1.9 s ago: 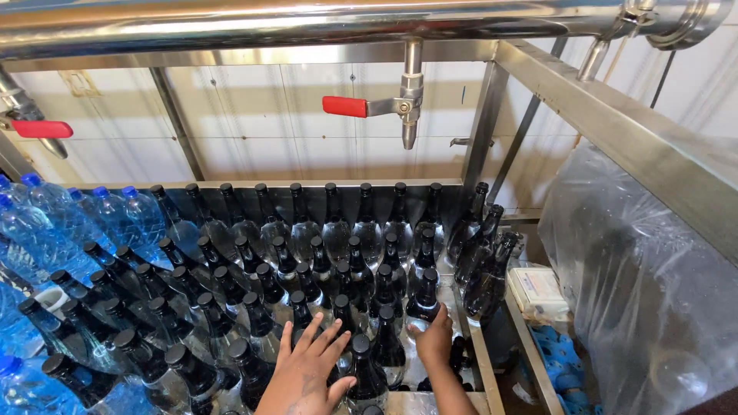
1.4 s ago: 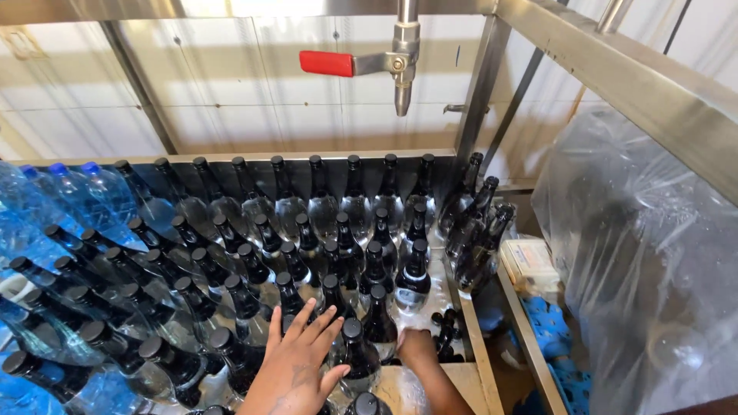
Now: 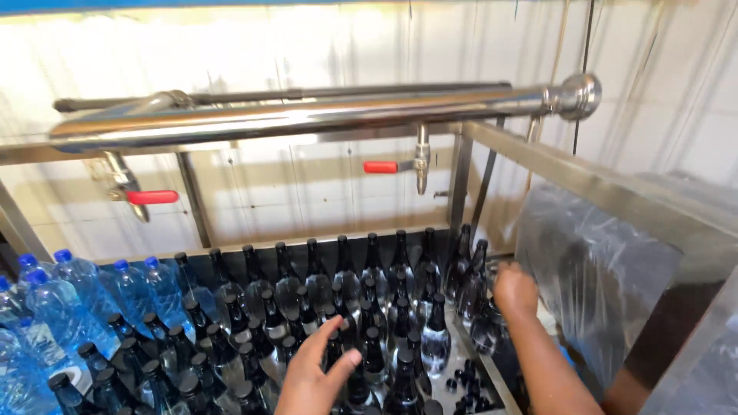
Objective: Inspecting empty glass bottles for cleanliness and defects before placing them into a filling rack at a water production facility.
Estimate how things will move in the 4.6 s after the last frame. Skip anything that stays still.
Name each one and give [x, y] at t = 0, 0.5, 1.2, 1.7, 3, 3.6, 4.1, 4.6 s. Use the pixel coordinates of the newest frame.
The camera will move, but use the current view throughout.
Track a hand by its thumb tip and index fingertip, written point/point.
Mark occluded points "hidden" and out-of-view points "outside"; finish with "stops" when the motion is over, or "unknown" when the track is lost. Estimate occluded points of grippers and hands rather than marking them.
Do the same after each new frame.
clear glass bottle with black cap: [489, 322] [355, 310] [331, 335] [352, 336] [450, 366] stops
clear glass bottle with black cap: [472, 286] [472, 286] [472, 286] [472, 286] [472, 286] [472, 286] [472, 286] [491, 267]
left hand: [356, 351]/[342, 318] [289, 312]/[314, 311] [268, 339]/[264, 325] [320, 382]/[285, 336] [442, 404]/[423, 351] [436, 407]/[419, 358] [436, 406]/[420, 357] [423, 378]/[417, 351]
right hand: [500, 273]/[502, 275] [434, 220]/[420, 219] [422, 257]/[423, 276] [436, 255]/[459, 283] [427, 349]/[435, 329] [459, 414]/[470, 400] [491, 279]/[496, 277] [479, 245]/[481, 250]

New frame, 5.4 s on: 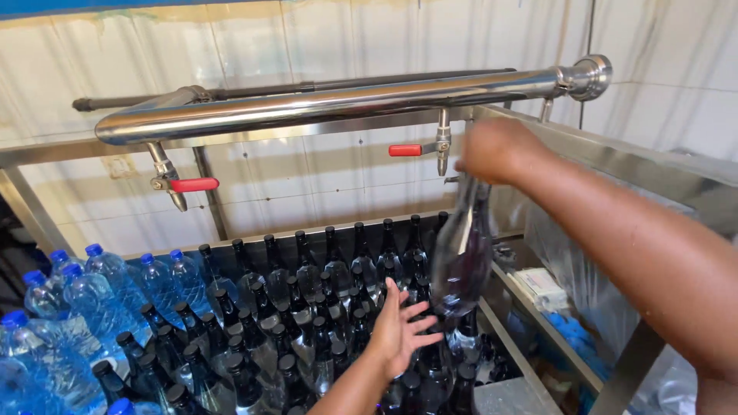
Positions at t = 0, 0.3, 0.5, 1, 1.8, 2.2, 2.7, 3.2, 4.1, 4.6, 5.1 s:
clear glass bottle with black cap: [462, 248] [334, 274] [306, 285] [310, 282] [481, 262] [532, 314] [492, 332] [486, 324] hidden hidden hidden
left hand: [385, 282]/[408, 289] [340, 287]/[370, 281] [325, 292]/[350, 288] [284, 313]/[272, 289] [405, 334]/[412, 338] [473, 376]/[448, 311] [502, 375]/[492, 303] [507, 359]/[494, 315] unknown
right hand: [456, 168]/[479, 168] [395, 138]/[426, 152] [376, 167]/[386, 169] [416, 151]/[399, 174] [547, 180]/[537, 193] [496, 283]/[501, 290] [475, 317]/[467, 307] [470, 377]/[474, 381] [471, 212]/[476, 211] [483, 226]/[487, 229] [491, 164]/[482, 155]

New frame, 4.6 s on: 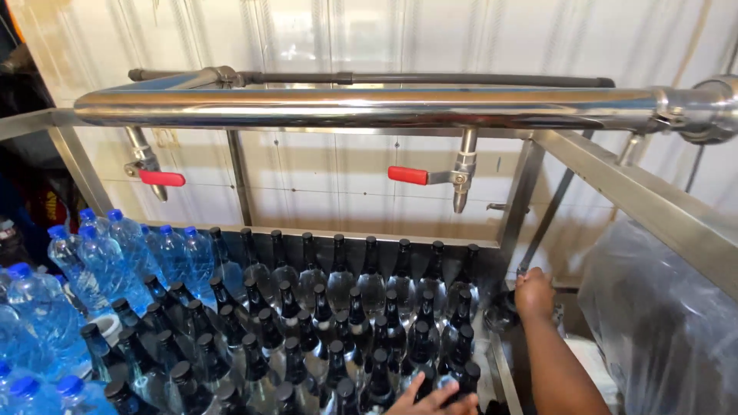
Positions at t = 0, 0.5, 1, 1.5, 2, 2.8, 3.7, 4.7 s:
clear glass bottle with black cap: [505, 309] [457, 322] [267, 354] [223, 390] [220, 403] outside outside hidden
right hand: [522, 275]/[527, 278] [508, 223]/[500, 206] [416, 285]/[402, 308] [344, 332]/[357, 332] outside/[344, 361] [573, 369]/[555, 386] outside outside

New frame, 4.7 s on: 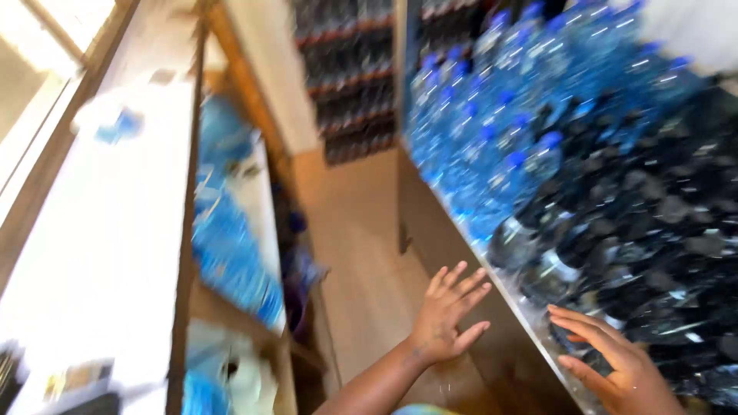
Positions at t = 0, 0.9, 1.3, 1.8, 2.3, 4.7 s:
black and white checked cloth: hidden hidden outside outside [471, 381] [517, 213]
left hand: [486, 322]/[486, 284] outside outside outside outside/[468, 381] [366, 247]/[380, 231]
right hand: [560, 356]/[549, 316] [530, 348]/[514, 345] outside outside [465, 363]/[445, 329] [565, 205]/[549, 190]

